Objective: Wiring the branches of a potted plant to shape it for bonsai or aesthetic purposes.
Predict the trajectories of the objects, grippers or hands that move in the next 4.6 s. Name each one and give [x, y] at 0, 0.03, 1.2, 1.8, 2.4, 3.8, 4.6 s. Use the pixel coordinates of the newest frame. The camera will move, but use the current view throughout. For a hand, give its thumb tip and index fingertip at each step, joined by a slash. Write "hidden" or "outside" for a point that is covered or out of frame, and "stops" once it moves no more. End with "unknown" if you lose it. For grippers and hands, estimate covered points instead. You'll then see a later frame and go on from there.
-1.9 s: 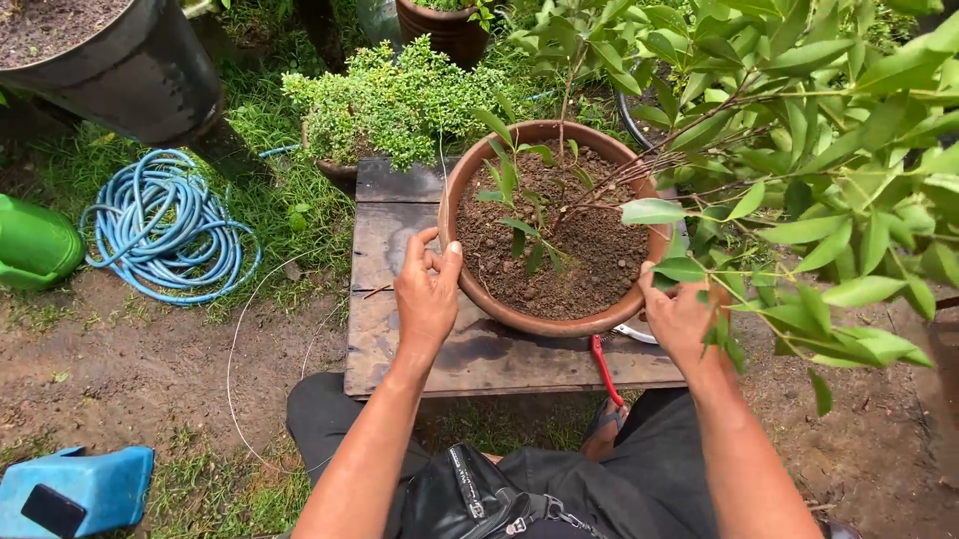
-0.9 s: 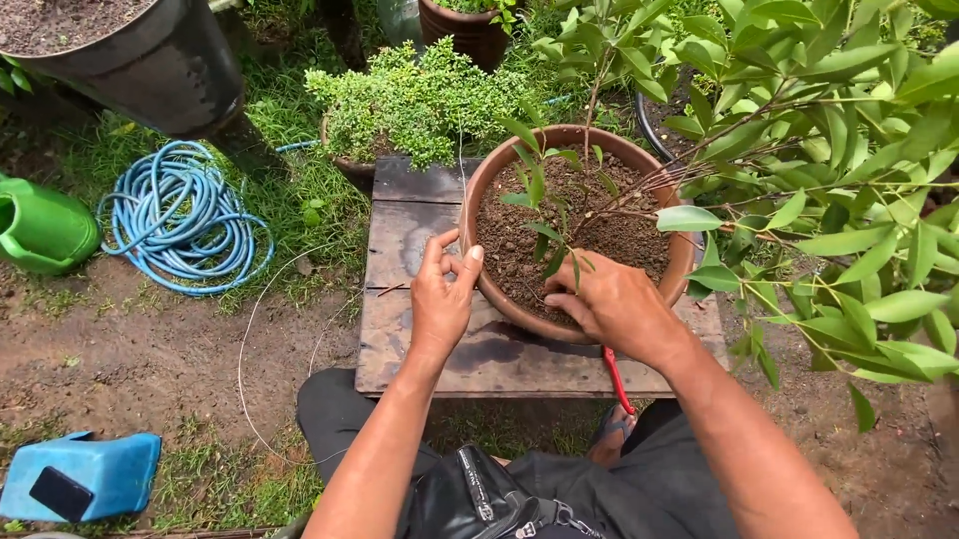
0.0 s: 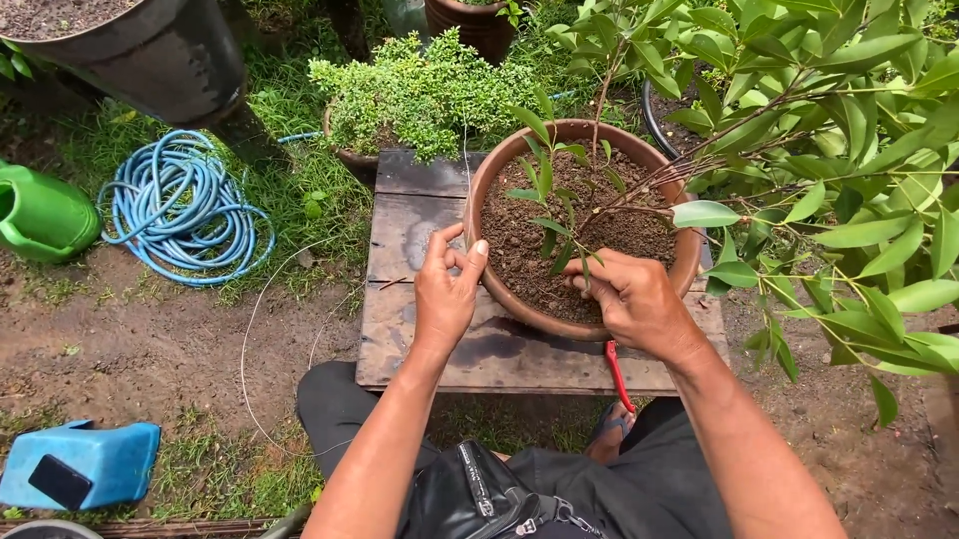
right hand: [575, 278]/[559, 275] [577, 277]/[561, 275] [585, 281]/[577, 270] [542, 280]/[537, 275] [557, 279]/[557, 273] [513, 270]/[506, 245] [493, 232]/[486, 207]

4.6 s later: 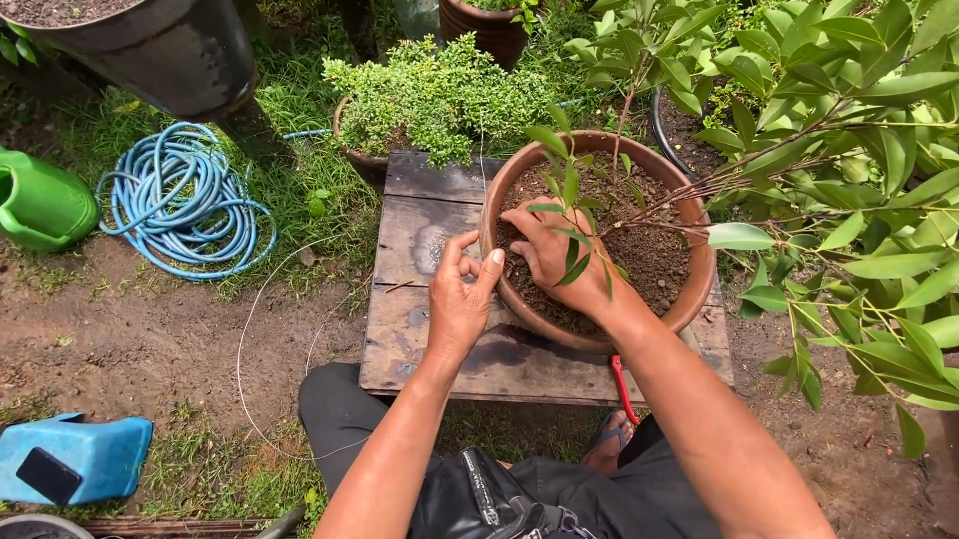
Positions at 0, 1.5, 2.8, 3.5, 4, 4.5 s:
long thin silver wire: [243, 329] [238, 335] [227, 347] [227, 347] [236, 341] [257, 303]
left hand: [498, 256]/[481, 235] [498, 255]/[481, 234] [496, 255]/[479, 234] [496, 255]/[479, 233] [498, 255]/[481, 235] [504, 198]/[490, 190]
right hand: [510, 241]/[504, 215] [515, 224]/[517, 210] [558, 226]/[530, 187] [509, 236]/[500, 229] [519, 266]/[516, 239] [709, 303]/[724, 291]

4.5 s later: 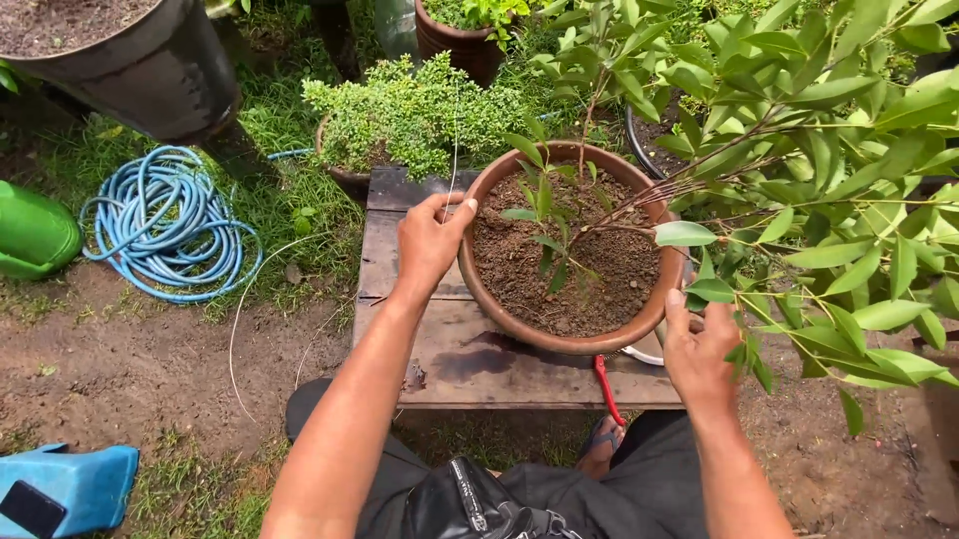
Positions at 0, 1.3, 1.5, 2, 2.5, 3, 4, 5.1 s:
leafy plant in terracotta pot: [571, 246] [569, 244] [570, 245] [571, 246] [576, 244] [576, 244] [571, 246] [729, 268]
long thin silver wire: [237, 319] [249, 299] [246, 299] [246, 304] [247, 308] [245, 309] [251, 307] [335, 257]
left hand: [478, 208]/[465, 201] [479, 209]/[475, 203] [478, 208]/[473, 203] [476, 209]/[472, 203] [475, 208]/[471, 201] [474, 206]/[470, 202] [476, 207]/[471, 202] [625, 191]/[620, 188]
right hand: [680, 302]/[694, 289] [631, 257]/[640, 264] [617, 281]/[610, 278] [641, 285]/[632, 268] [562, 310]/[563, 298] [567, 324]/[569, 324] [612, 275]/[586, 253] [657, 367]/[683, 316]

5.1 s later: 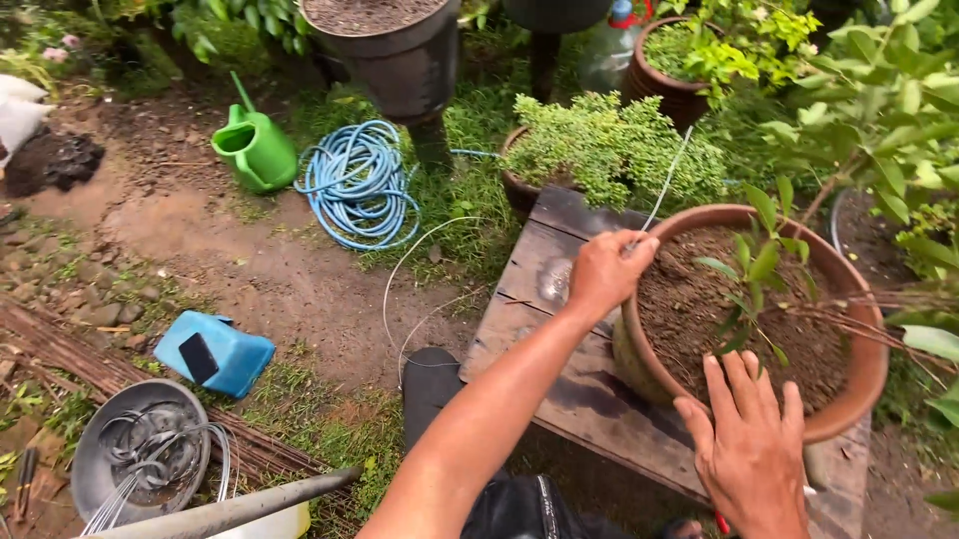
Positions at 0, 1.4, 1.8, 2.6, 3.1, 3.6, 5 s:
leafy plant in terracotta pot: [752, 317] [625, 306] stops
long thin silver wire: [388, 286] [308, 350] [321, 339] [347, 374] [378, 420] outside outside
left hand: [653, 242]/[649, 239] [524, 257]/[523, 252] [524, 263]/[523, 250] [567, 469]/[578, 465] [656, 319]/[662, 295] [699, 252]/[702, 241] [639, 225]/[641, 228]
right hand: [682, 409]/[708, 361] [611, 451]/[642, 408] [623, 458]/[647, 411] [636, 467]/[629, 426] [674, 448]/[670, 423] [696, 396]/[705, 371] [695, 387]/[699, 359]

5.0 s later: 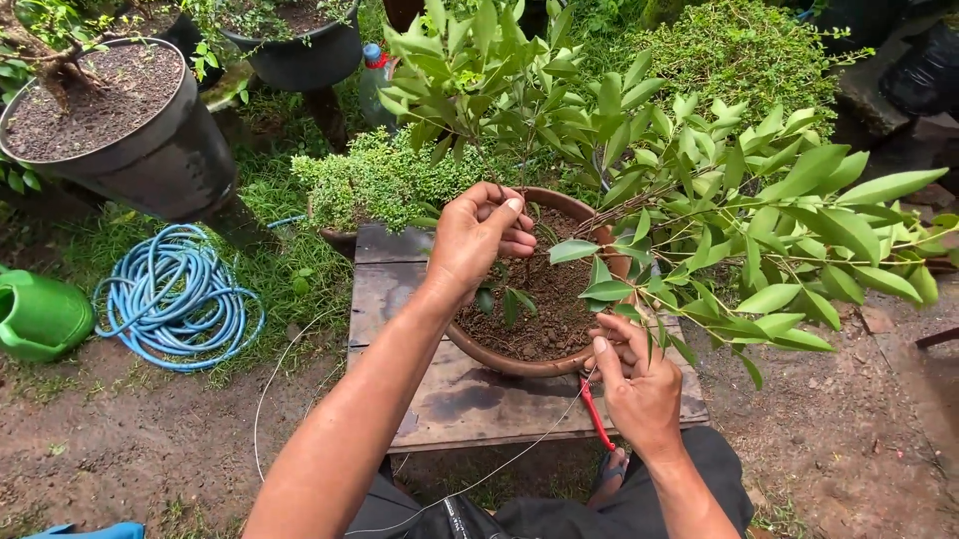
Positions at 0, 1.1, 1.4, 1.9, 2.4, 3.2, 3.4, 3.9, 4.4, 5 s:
long thin silver wire: [390, 527] [397, 521] [270, 486] [247, 412] [267, 361] [275, 341] [266, 336] [286, 345] [272, 345] [281, 353]
left hand: [519, 201]/[522, 204] [524, 236]/[534, 217] [577, 340]/[581, 315] [505, 300]/[513, 300] [630, 243]/[635, 228] [634, 261]/[639, 254] [636, 260]/[641, 252] [637, 254]/[640, 250] [637, 255]/[640, 248] [595, 201]/[585, 174]
right hand: [597, 344]/[599, 318] [591, 355]/[594, 329] [576, 377]/[579, 359] [602, 394]/[604, 402] [861, 277]/[874, 264] [674, 266]/[669, 247] [668, 254]/[672, 241] [725, 288]/[704, 259] [674, 243]/[676, 226] [785, 293]/[790, 288]

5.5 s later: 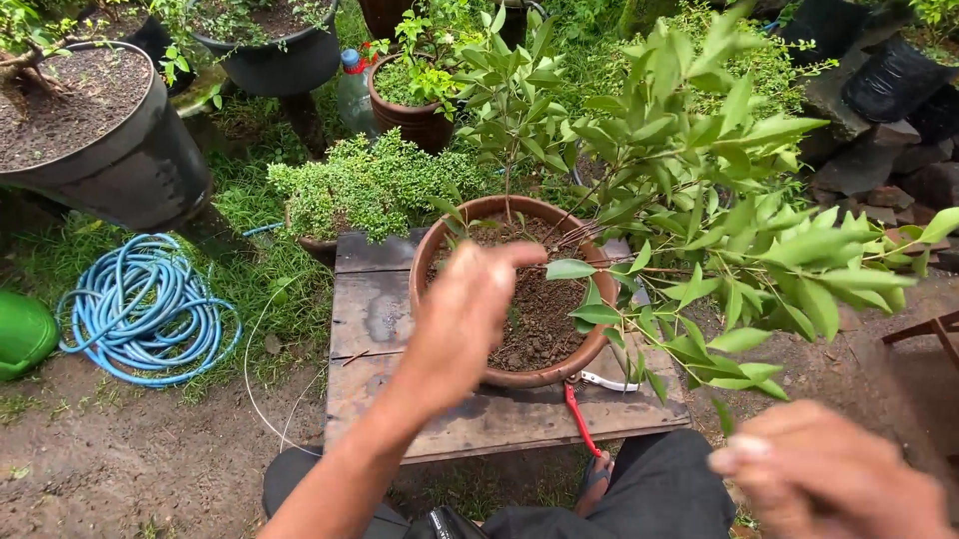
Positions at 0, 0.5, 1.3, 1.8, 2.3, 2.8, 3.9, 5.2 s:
long thin silver wire: [250, 389] [257, 538] outside [427, 518] [429, 515] [422, 499] [422, 497] [460, 528]
left hand: [512, 274]/[527, 282] [594, 410]/[608, 389] [567, 410]/[573, 395] [530, 293]/[501, 246] [540, 279]/[550, 241] [544, 272]/[551, 263] [548, 264]/[548, 264] [548, 266]/[563, 256]
right hand: [743, 459]/[734, 442] [559, 444]/[571, 398] [624, 401]/[616, 367] [661, 354]/[648, 328] [670, 247]/[652, 261] [624, 230]/[612, 211] [602, 230]/[617, 233] [613, 233]/[606, 232]

